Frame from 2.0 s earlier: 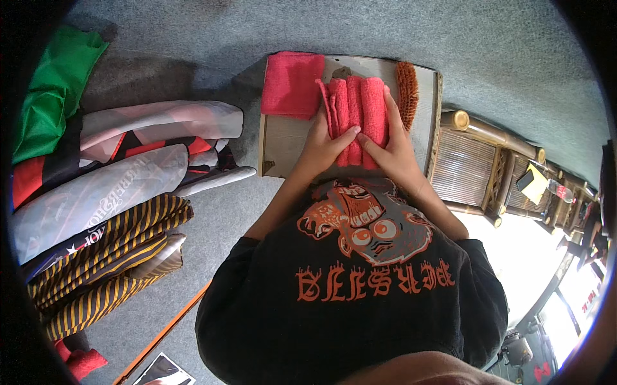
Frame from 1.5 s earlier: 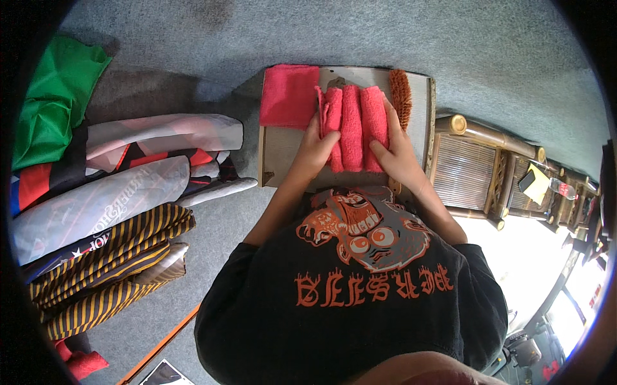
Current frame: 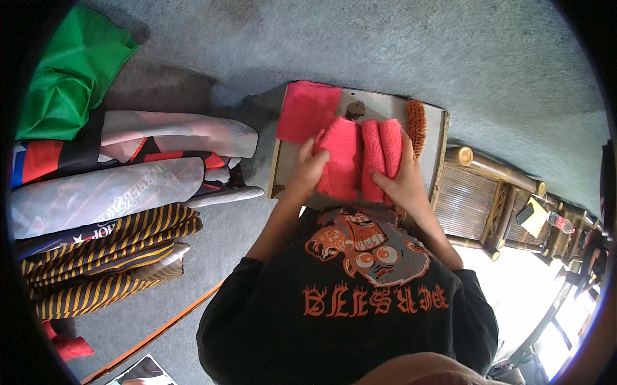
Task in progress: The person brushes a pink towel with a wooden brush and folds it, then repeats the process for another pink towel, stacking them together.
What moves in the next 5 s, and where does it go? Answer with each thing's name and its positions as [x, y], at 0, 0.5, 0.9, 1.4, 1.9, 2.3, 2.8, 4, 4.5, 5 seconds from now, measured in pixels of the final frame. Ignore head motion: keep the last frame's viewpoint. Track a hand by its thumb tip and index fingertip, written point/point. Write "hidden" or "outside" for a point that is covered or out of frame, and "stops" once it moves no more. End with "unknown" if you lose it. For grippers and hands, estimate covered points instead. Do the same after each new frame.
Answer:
folded pink towel: [340, 160] [303, 118] [305, 114] stops
pair of folded pink towels: [382, 159] [383, 159] [381, 159] [380, 159] [381, 160] [380, 159] [378, 158] [376, 157] [368, 158] [367, 157]
wooden brush: [416, 135] [416, 135] [416, 135] [416, 135] [416, 135] [416, 135] [416, 135] [416, 135] [416, 135] [421, 154]
left hand: [327, 156]/[330, 135] [282, 116]/[290, 106] [283, 109]/[288, 97] [287, 99]/[268, 77] [331, 120]/[315, 89] [341, 148]/[336, 125] [378, 166]/[370, 138] [382, 168]/[370, 137] [361, 160]/[354, 139] [351, 157]/[349, 138]
right hand: [374, 173]/[402, 130] [380, 172]/[401, 131] [377, 172]/[401, 132] [376, 173]/[402, 133] [376, 174]/[400, 131] [377, 174]/[400, 132] [383, 166]/[400, 134] [391, 171]/[386, 151] [407, 155]/[431, 140] [406, 157]/[426, 137]

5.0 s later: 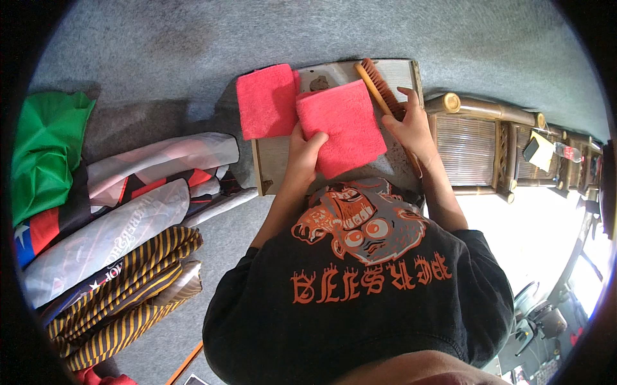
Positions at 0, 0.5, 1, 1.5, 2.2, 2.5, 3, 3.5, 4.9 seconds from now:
pair of folded pink towels: [342, 128] [347, 126] [359, 123] [340, 121] [332, 122] [333, 141] [340, 122] [345, 136] [377, 136]
wooden brush: [390, 110] [353, 126] [392, 117] [433, 106] [387, 179] [397, 158] [393, 172] [428, 124] [415, 103]
left hand: [325, 133]/[320, 115] [333, 132]/[335, 115] [344, 126]/[347, 110] [317, 125]/[333, 108] [328, 123]/[335, 134] [319, 126]/[334, 127] [321, 127]/[338, 124] [321, 131]/[340, 122] [361, 138]/[345, 102]
right hand: [385, 117]/[400, 91] [364, 138]/[354, 119] [396, 116]/[389, 120] [415, 125]/[410, 109] [399, 206]/[369, 181] [407, 189]/[379, 159] [406, 195]/[380, 172] [423, 171]/[400, 142] [401, 121]/[402, 96]

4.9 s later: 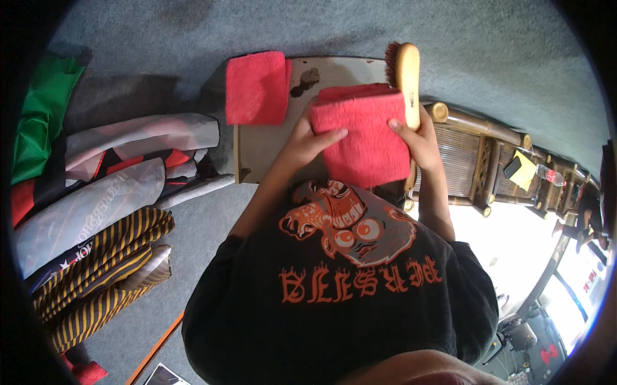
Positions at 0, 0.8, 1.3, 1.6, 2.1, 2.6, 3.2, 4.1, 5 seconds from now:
pair of folded pink towels: [362, 135] [344, 106] [344, 104] [333, 100] [348, 102] [348, 101] [346, 99] [341, 101] [344, 111]
wooden brush: [411, 104] [406, 113] [395, 115] stops
left hand: [346, 134]/[335, 97] [363, 147]/[367, 96] [340, 129]/[344, 92] [309, 108]/[304, 77] [354, 142]/[377, 113] [361, 146]/[379, 105] [351, 135]/[377, 102] [341, 132]/[353, 94] [331, 109]/[311, 87]
right hand: [389, 122]/[393, 98] [389, 123]/[392, 110] [383, 120]/[391, 112] [384, 119]/[387, 113] stops

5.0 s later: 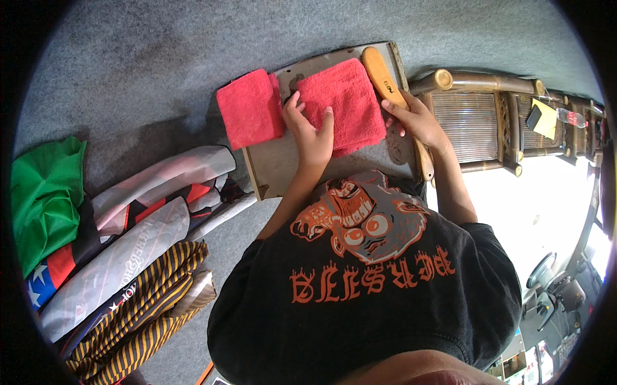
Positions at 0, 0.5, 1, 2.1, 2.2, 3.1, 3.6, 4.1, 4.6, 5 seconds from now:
pair of folded pink towels: [340, 107] [345, 107] [349, 111] [341, 108] [333, 104] [342, 102] [341, 111] [343, 110] [344, 119] [352, 95]
wooden brush: [391, 96] [389, 95] [401, 87] [430, 95] [412, 107] [444, 84] [400, 93] [397, 86] [376, 100] [430, 131]
left hand: [327, 109]/[302, 93] [321, 107]/[322, 99] [345, 140]/[320, 97] [332, 125]/[309, 99] [330, 121]/[308, 98] [349, 143]/[358, 132] [325, 136]/[331, 126] [319, 127]/[310, 124] [342, 135]/[326, 115] [356, 148]/[326, 102]
right hand: [383, 102]/[382, 100] [372, 111]/[374, 96] [386, 123]/[381, 93] [420, 134]/[408, 92] [415, 151]/[389, 128] [433, 106]/[427, 92] [393, 119]/[395, 93] [380, 111]/[385, 91] [369, 121]/[376, 99] [376, 128]/[373, 92]

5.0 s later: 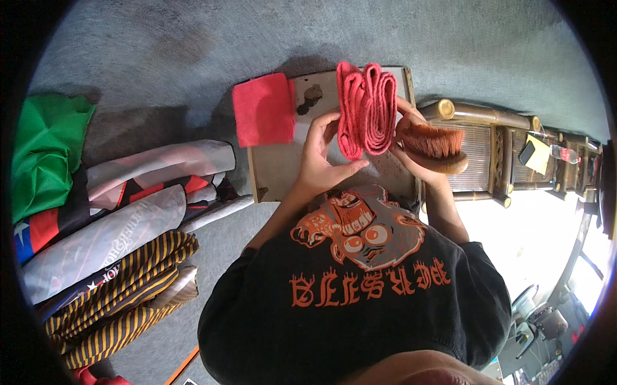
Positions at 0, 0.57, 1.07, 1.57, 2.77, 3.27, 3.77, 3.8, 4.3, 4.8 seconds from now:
pair of folded pink towels: [366, 111] [356, 107] [353, 106] [345, 116] [346, 119] [347, 116] [352, 122] stops
wooden brush: [434, 152] [435, 125] [435, 115] [381, 136] [423, 107] [438, 107] [401, 121] [393, 127] [401, 110] [392, 116]
left hand: [364, 161]/[342, 113] [345, 122]/[334, 94] [347, 119]/[341, 97] [321, 112]/[342, 99] [326, 146]/[317, 111] [353, 153]/[365, 123] [371, 161]/[358, 114] [370, 162]/[356, 113] [371, 161]/[356, 103] [370, 149]/[360, 100]
right hand: [384, 144]/[387, 110] [388, 135]/[391, 98] [397, 135]/[396, 110] [380, 151]/[371, 117] [402, 121]/[408, 113] [412, 120]/[415, 114] [392, 140]/[400, 127] [388, 148]/[395, 132] [397, 121]/[401, 123] [391, 110]/[389, 117]

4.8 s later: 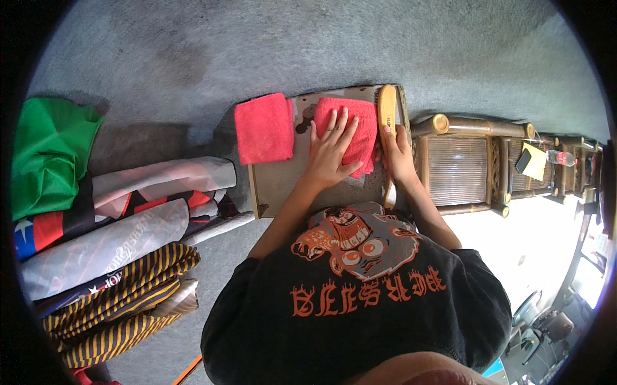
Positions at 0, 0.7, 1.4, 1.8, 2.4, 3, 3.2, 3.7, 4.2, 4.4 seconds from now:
wooden brush: [388, 133] [390, 146] [388, 160] [390, 164] [389, 167] [388, 169] [388, 168] [394, 174] [379, 170] [386, 163]
left hand: [366, 165]/[356, 118] [368, 165]/[360, 136] [331, 191]/[320, 167] [324, 199]/[316, 180] [324, 198]/[316, 187] [323, 198]/[315, 189] [323, 199]/[314, 193] [320, 201]/[312, 201] [363, 199]/[354, 153] [368, 186]/[361, 138]
right hand: [386, 127]/[384, 134] [378, 145]/[385, 139] [380, 166]/[399, 149] [382, 172]/[404, 156] [384, 174]/[401, 161] [383, 175]/[400, 165] [382, 176]/[399, 166] [386, 192]/[401, 182] [375, 190]/[381, 181] [384, 180]/[391, 170]

